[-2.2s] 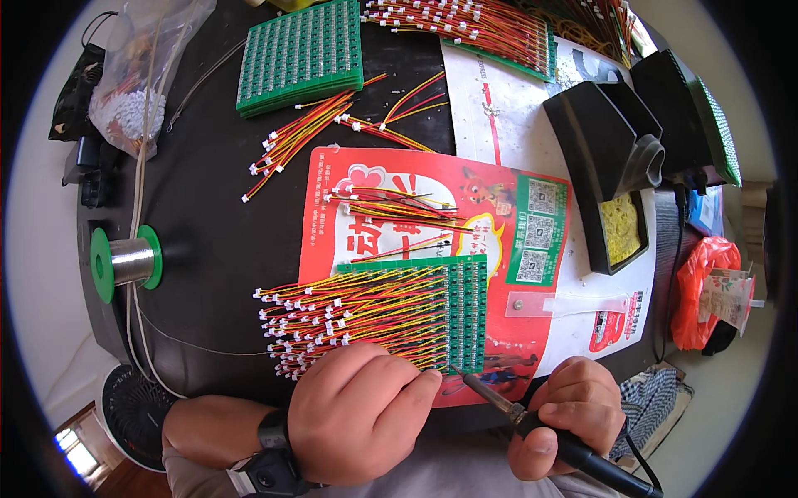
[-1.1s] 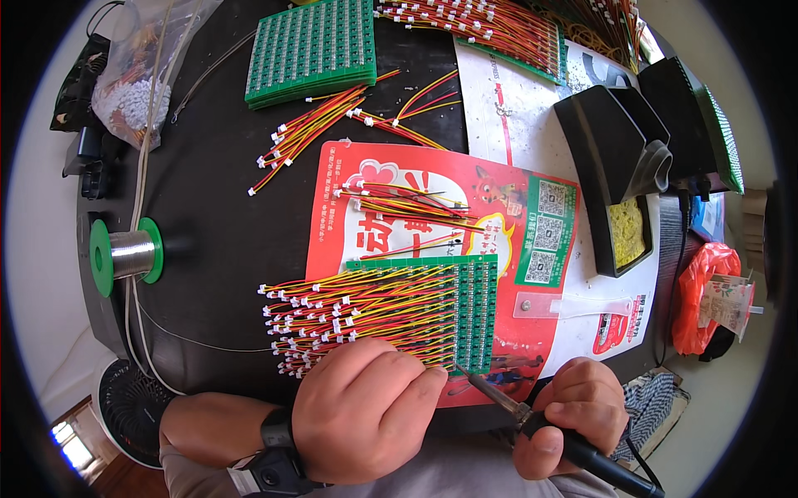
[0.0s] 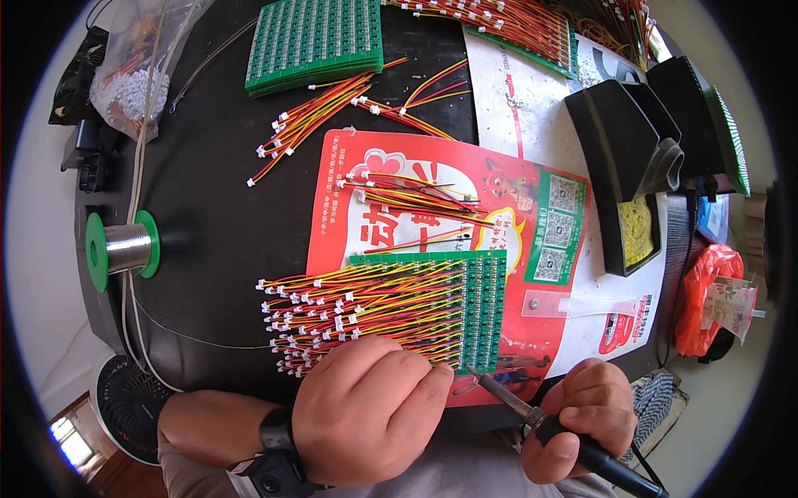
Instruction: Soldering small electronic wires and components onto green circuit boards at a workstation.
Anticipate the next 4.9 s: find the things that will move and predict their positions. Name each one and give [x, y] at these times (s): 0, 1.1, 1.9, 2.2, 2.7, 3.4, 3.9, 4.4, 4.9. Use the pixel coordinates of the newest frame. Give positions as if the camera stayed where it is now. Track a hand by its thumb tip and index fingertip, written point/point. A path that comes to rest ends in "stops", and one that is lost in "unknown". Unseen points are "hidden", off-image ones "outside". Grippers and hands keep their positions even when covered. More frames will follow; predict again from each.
black-handled soldering iron: [570, 441] [565, 441] [567, 442] [565, 442] [564, 440] [564, 441] [592, 424] [605, 409] [607, 390]
left hand: [420, 382]/[437, 372] [414, 386]/[436, 377] [418, 385]/[438, 375] [416, 385]/[438, 376] [415, 389]/[442, 377] [414, 383]/[436, 374] [437, 382]/[450, 368] [449, 373]/[448, 371] [330, 279]/[320, 282]
right hand: [546, 440]/[566, 414] [535, 437]/[555, 414] [542, 446]/[562, 417] [537, 439]/[558, 414] [534, 437]/[554, 414] [534, 443]/[558, 417] [590, 424]/[592, 396] [599, 405]/[608, 357] [582, 379]/[605, 341]

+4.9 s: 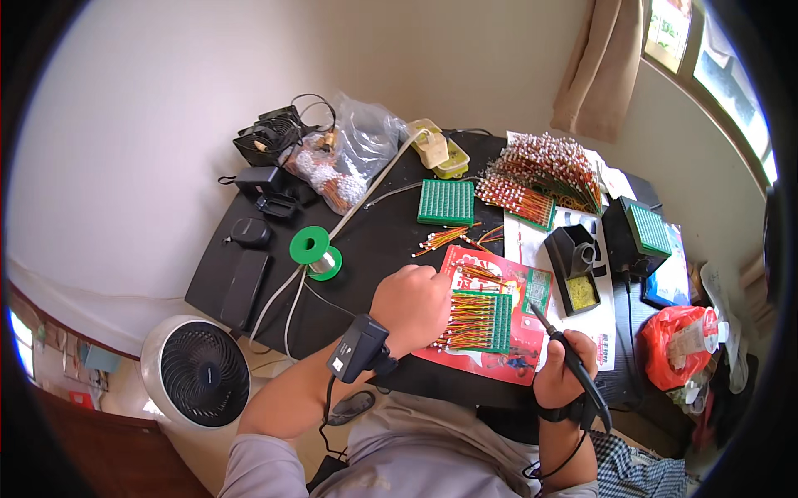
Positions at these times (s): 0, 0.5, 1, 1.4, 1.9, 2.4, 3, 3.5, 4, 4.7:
black-handled soldering iron: [572, 360] [571, 384] [587, 363] [602, 319] [608, 320] [597, 325] [591, 323] [583, 322] [587, 325] [620, 321]
left hand: [443, 292]/[436, 295] [477, 320]/[477, 315] [475, 277]/[467, 281] [464, 267]/[459, 272] [463, 268]/[459, 273] [460, 270]/[458, 271] [453, 291]/[463, 287] [453, 294]/[462, 290] [465, 296]/[475, 292] [466, 299]/[474, 293]
right hand: [552, 345]/[564, 334] [544, 373]/[567, 359] [565, 350]/[584, 327] [586, 307]/[600, 292] [599, 318]/[610, 298] [584, 317]/[598, 299] [574, 320]/[589, 301] [565, 317]/[578, 296] [571, 318]/[583, 300] [614, 302]/[618, 296]

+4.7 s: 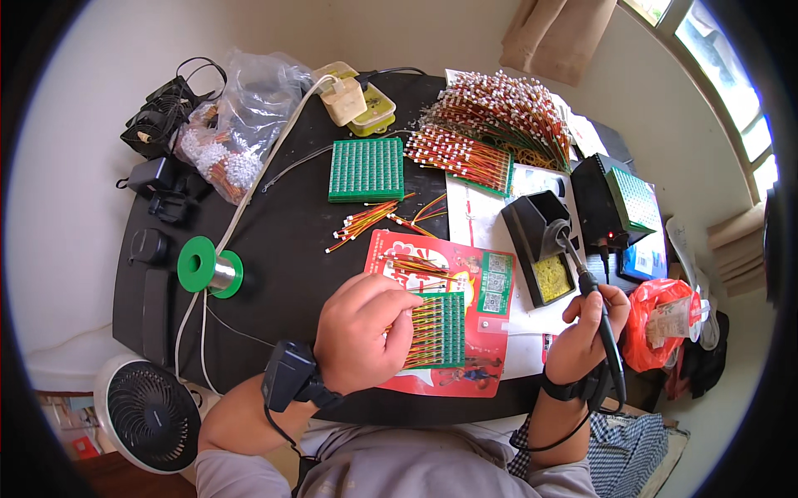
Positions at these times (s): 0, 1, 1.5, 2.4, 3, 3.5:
black-handled soldering iron: [601, 317] [585, 255] stops
left hand: [402, 310]/[412, 304] [410, 305]/[422, 300] [424, 284]/[431, 268] [437, 283]/[449, 273] [424, 296]/[435, 282] [421, 311]/[416, 311]
right hand: [594, 295]/[597, 284] [524, 315]/[519, 311] [354, 421]/[368, 407] [344, 440]/[367, 419] [382, 445]/[409, 446] [372, 431]/[391, 429]

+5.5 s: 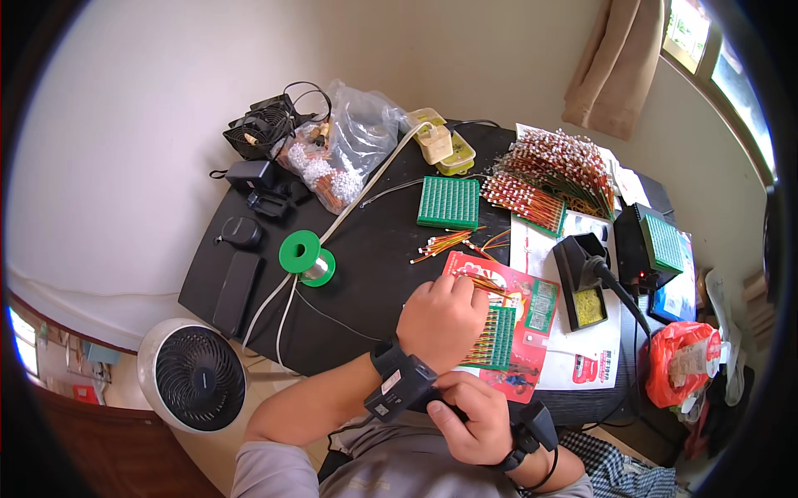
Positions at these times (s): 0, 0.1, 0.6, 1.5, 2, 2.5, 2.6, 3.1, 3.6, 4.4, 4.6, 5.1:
left hand: [470, 309]/[465, 310] [462, 299]/[458, 299] [464, 310]/[459, 313] [461, 300]/[460, 302] [462, 289]/[457, 291] [451, 285]/[444, 295] [450, 290]/[444, 299] [455, 308]/[450, 313] [462, 307]/[452, 311] [446, 305]/[453, 309] [447, 327]/[452, 332] [421, 403]/[441, 366]
right hand: [428, 407]/[439, 408] [429, 405]/[441, 407] [440, 402]/[450, 406] [387, 425]/[403, 417] [395, 411]/[405, 414] [385, 421]/[398, 420] [383, 422]/[394, 420] [373, 414]/[389, 403] [396, 410]/[390, 399] [401, 405]/[382, 397] [397, 395]/[394, 388] [375, 420]/[368, 412]

